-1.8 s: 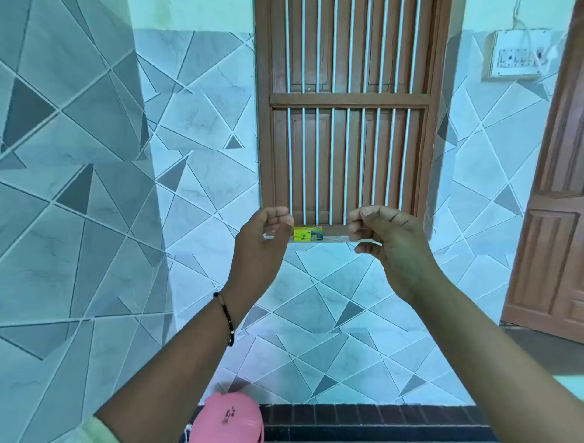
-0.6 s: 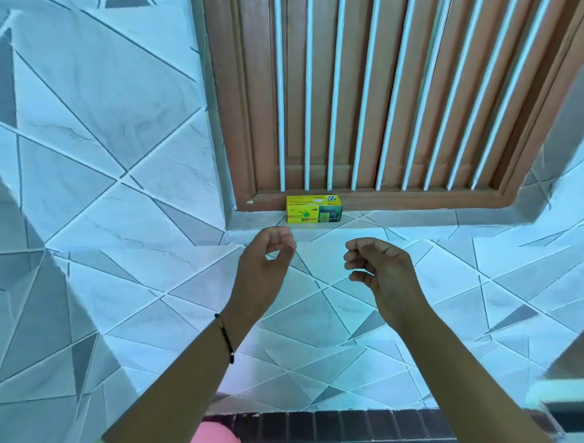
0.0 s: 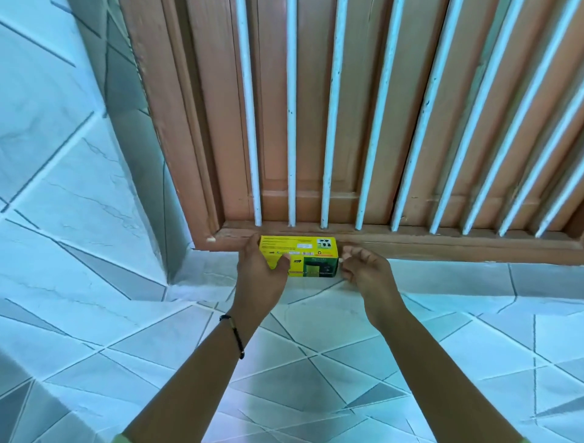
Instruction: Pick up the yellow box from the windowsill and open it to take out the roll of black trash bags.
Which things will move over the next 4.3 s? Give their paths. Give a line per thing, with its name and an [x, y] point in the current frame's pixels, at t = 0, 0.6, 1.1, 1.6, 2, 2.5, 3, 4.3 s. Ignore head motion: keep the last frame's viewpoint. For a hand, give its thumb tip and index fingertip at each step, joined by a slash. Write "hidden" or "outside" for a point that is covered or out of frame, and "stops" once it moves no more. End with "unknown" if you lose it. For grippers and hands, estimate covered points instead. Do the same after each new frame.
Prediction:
yellow cardboard box: [299, 256] [269, 288] [210, 398] [214, 424] [211, 434] [221, 414] [235, 397] [250, 261]
left hand: [286, 253]/[262, 236] [264, 296]/[222, 264] [209, 405]/[165, 355] [216, 442]/[159, 376] [201, 420]/[168, 383] [212, 406]/[175, 376] [227, 395]/[183, 360] [264, 257]/[209, 234]
right hand: [341, 256]/[336, 250] [308, 304]/[310, 284] [268, 425]/[270, 407] outside/[277, 422] outside outside/[289, 434] [316, 435]/[304, 432] [415, 372]/[437, 367]

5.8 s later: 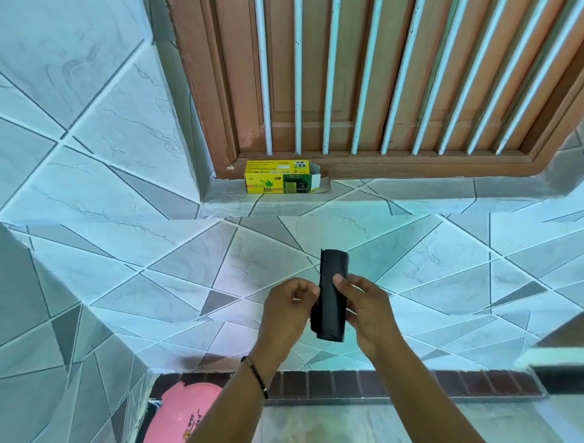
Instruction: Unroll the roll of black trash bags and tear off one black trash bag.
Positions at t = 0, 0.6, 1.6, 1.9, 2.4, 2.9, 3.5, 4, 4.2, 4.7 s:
roll of black trash bags: [332, 294] [357, 310] [363, 309] [388, 313] [365, 314] [369, 319] [377, 329] [360, 328] [366, 324] [389, 301]
single black trash bag: hidden [316, 305] [312, 308] [307, 299] [316, 294] [310, 315] [300, 300] [342, 361] [363, 392] [331, 333]
left hand: [314, 285]/[320, 292] [295, 291]/[304, 303] [318, 294]/[317, 289] [274, 276]/[276, 269] [297, 280]/[309, 274] [312, 284]/[326, 282] [259, 285]/[268, 286] [341, 283]/[347, 283] [344, 277]/[348, 288] [300, 261]/[303, 271]
right hand: [333, 278]/[333, 279] [340, 293]/[337, 291] [339, 299]/[335, 295] [367, 292]/[353, 287] [346, 292]/[338, 282] [347, 292]/[337, 284] [362, 291]/[357, 285] [335, 298]/[329, 290] [340, 286]/[327, 289] [377, 280]/[352, 278]

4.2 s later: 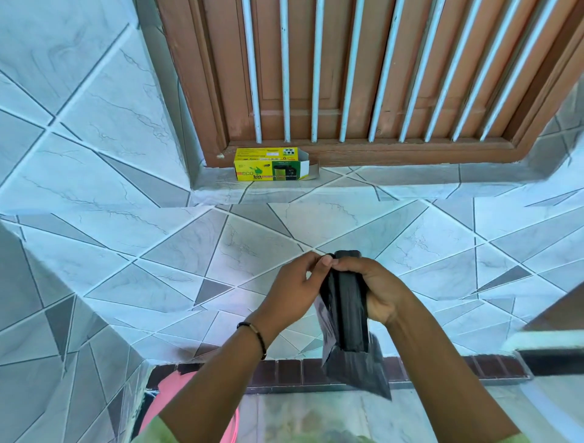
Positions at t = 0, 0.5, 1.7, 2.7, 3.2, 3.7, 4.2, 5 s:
roll of black trash bags: [350, 301] [372, 278] [358, 294] [351, 282] [356, 278] [354, 268] [344, 279] [351, 265]
single black trash bag: [347, 364] [317, 310] [299, 327] [306, 347] [293, 351] [300, 327] [299, 346] [317, 370]
left hand: [330, 257]/[334, 268] [288, 243]/[290, 252] [314, 268]/[310, 282] [322, 290]/[321, 296] [307, 302]/[306, 308] [332, 300]/[329, 297] [315, 302]/[307, 310] [336, 313]/[337, 310]
right hand: [325, 265]/[314, 270] [359, 257]/[338, 259] [326, 279]/[327, 272] [323, 272]/[330, 268] [327, 268]/[335, 259] [323, 254]/[334, 250] [315, 268]/[324, 257] [318, 256]/[328, 246]

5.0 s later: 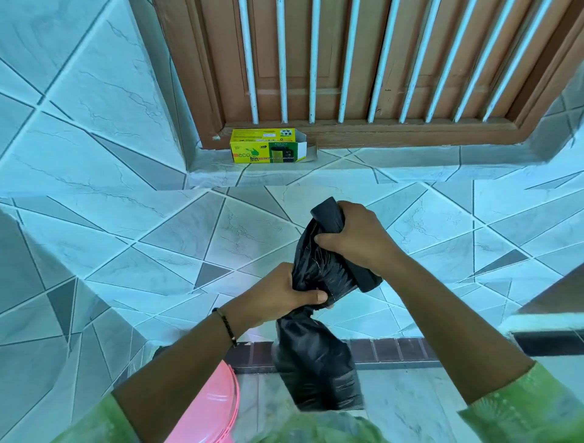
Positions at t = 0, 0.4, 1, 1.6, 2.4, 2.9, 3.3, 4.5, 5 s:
roll of black trash bags: [347, 246] [339, 251] [351, 235] [346, 252] [364, 252] [372, 254] [425, 237] [328, 206] [337, 172]
single black trash bag: [312, 347] [288, 350] [291, 318] [276, 331] [277, 333] [268, 316] [233, 310] [277, 285] [247, 239]
left hand: [331, 293]/[333, 290] [313, 282]/[302, 293] [320, 262]/[322, 263] [306, 269]/[299, 278] [301, 272]/[279, 282] [297, 257]/[283, 276] [248, 241]/[240, 261] [295, 196]/[307, 198] [268, 148]/[264, 110]
right hand: [314, 237]/[324, 228] [306, 245]/[319, 236] [316, 227]/[328, 220] [311, 248]/[323, 234] [326, 249]/[334, 232] [333, 257]/[338, 243] [386, 222]/[394, 215] [339, 202]/[338, 195] [349, 168]/[351, 165]

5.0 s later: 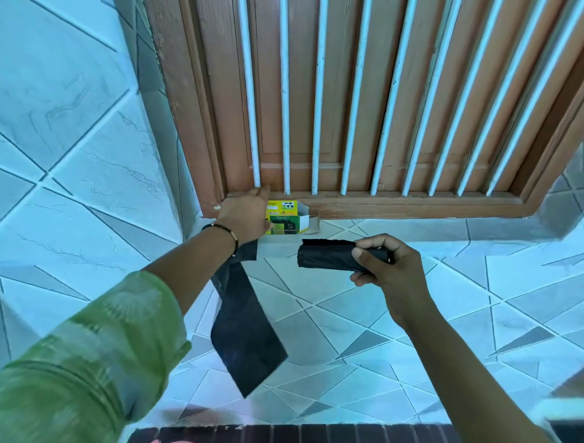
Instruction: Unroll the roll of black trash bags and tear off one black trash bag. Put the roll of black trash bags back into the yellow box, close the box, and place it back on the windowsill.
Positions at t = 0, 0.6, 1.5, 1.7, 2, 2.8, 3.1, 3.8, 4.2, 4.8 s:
yellow cardboard box: [274, 216] [280, 233] [281, 294] [289, 298] [288, 311] [297, 308] [297, 311] [297, 304] [300, 304] [300, 298]
roll of black trash bags: [341, 256] [346, 227] [328, 291] [315, 288] [311, 295] hidden hidden hidden hidden hidden
single black trash bag: [243, 320] [236, 313] [248, 382] [252, 396] [255, 412] [269, 411] [269, 412] [272, 401] [268, 399] [268, 388]
left hand: [269, 221]/[267, 184] [283, 248]/[281, 212] [291, 312]/[286, 268] [290, 318]/[279, 273] [288, 324]/[278, 279] [306, 320]/[294, 274] [308, 322]/[299, 276] [307, 314]/[297, 270] [309, 313]/[300, 273] [309, 309]/[303, 269]
right hand: [355, 252]/[357, 249] [353, 240]/[351, 239] [326, 303]/[333, 251] [345, 296]/[342, 269] [335, 305]/[325, 285] [312, 305]/[314, 268] [321, 301]/[317, 271] [320, 297]/[315, 264] [302, 305]/[323, 252] [313, 298]/[315, 256]

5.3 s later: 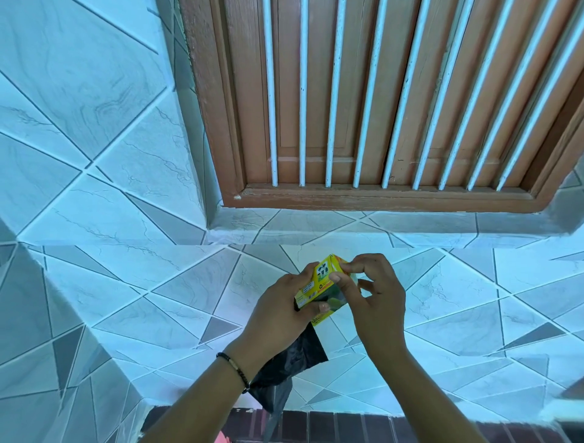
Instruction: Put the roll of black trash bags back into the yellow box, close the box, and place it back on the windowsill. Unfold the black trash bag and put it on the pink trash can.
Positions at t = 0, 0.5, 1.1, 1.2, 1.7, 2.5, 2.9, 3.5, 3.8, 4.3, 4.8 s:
yellow cardboard box: [321, 288] [319, 285] [309, 239] [307, 222] [305, 207] stops
single black trash bag: [286, 367] [282, 371] [276, 330] [278, 317] [276, 286] [301, 296] [336, 335] [331, 385] [318, 420] outside outside
left hand: [327, 298]/[320, 255] [320, 297]/[313, 254] [294, 249]/[282, 233] [290, 228]/[281, 214] [289, 205]/[280, 200] [281, 233]/[284, 235] [326, 312]/[318, 300] [308, 343]/[312, 338] [303, 366]/[306, 363] outside outside
right hand: [333, 271]/[339, 270] [335, 292]/[330, 276] [331, 253]/[336, 220] [326, 233]/[335, 204] [325, 220]/[330, 207] [282, 332]/[288, 308] [335, 296]/[327, 290] [342, 351]/[329, 342] [325, 380]/[318, 367] outside outside

